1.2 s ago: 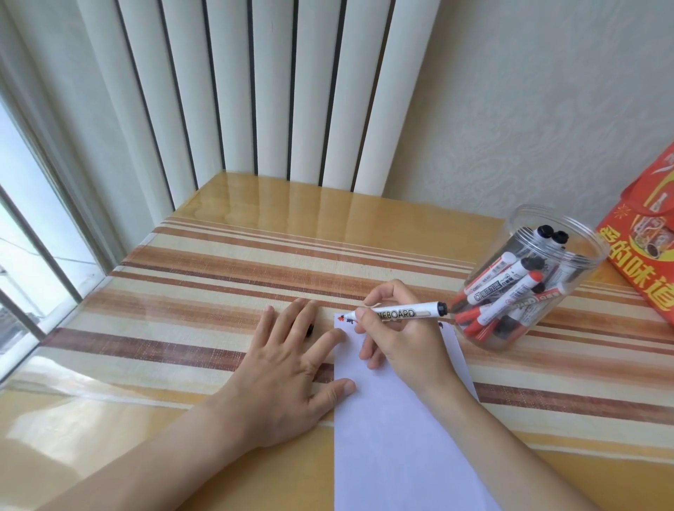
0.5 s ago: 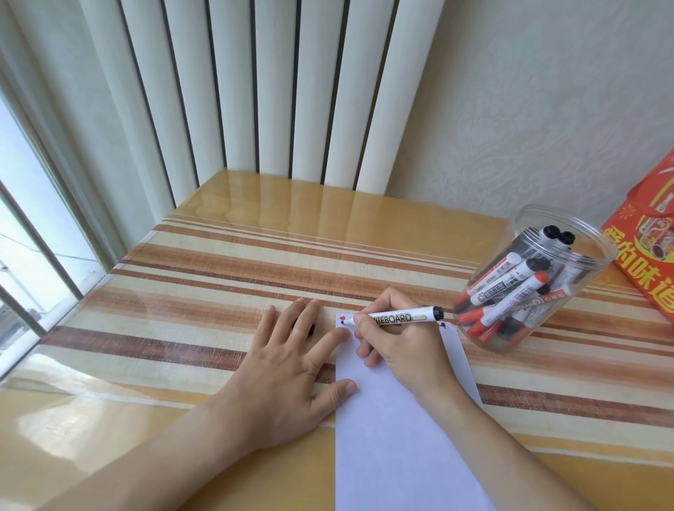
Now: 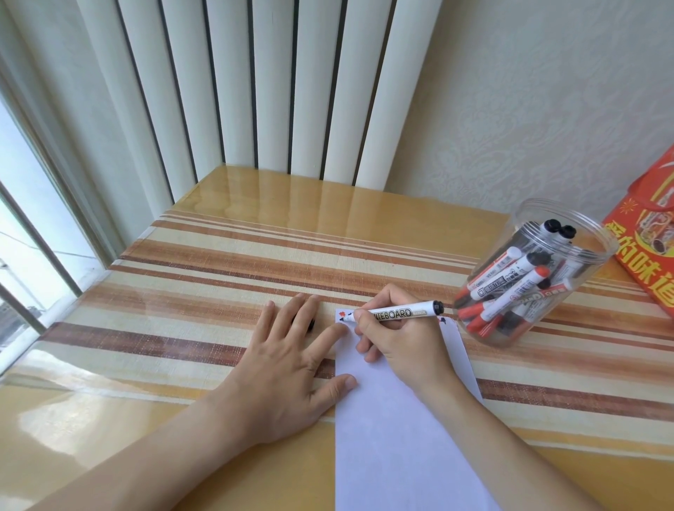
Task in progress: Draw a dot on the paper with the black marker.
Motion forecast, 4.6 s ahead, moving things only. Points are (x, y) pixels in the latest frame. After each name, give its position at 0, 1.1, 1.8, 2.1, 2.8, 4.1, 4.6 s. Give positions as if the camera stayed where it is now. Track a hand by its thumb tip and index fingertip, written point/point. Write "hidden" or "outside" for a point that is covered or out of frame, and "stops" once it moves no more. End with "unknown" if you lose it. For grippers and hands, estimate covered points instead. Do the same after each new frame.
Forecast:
black whiteboard marker with white barrel: (394, 313) (399, 312) (418, 321) (406, 326) (384, 326) outside hidden
black marker cap: (311, 327) hidden (331, 325) (336, 325) (332, 322) (609, 188) hidden
left hand: (353, 374)/(340, 333) (353, 371)/(332, 323) (321, 332)/(333, 325) (321, 330)/(341, 324) (325, 322)/(336, 315) (376, 397)/(398, 377) (374, 388)/(397, 371)
right hand: (360, 313)/(372, 320) (363, 311)/(375, 321) (376, 314)/(385, 324) (364, 325)/(372, 328) (388, 333)/(395, 323) outside (562, 199)/(564, 251)

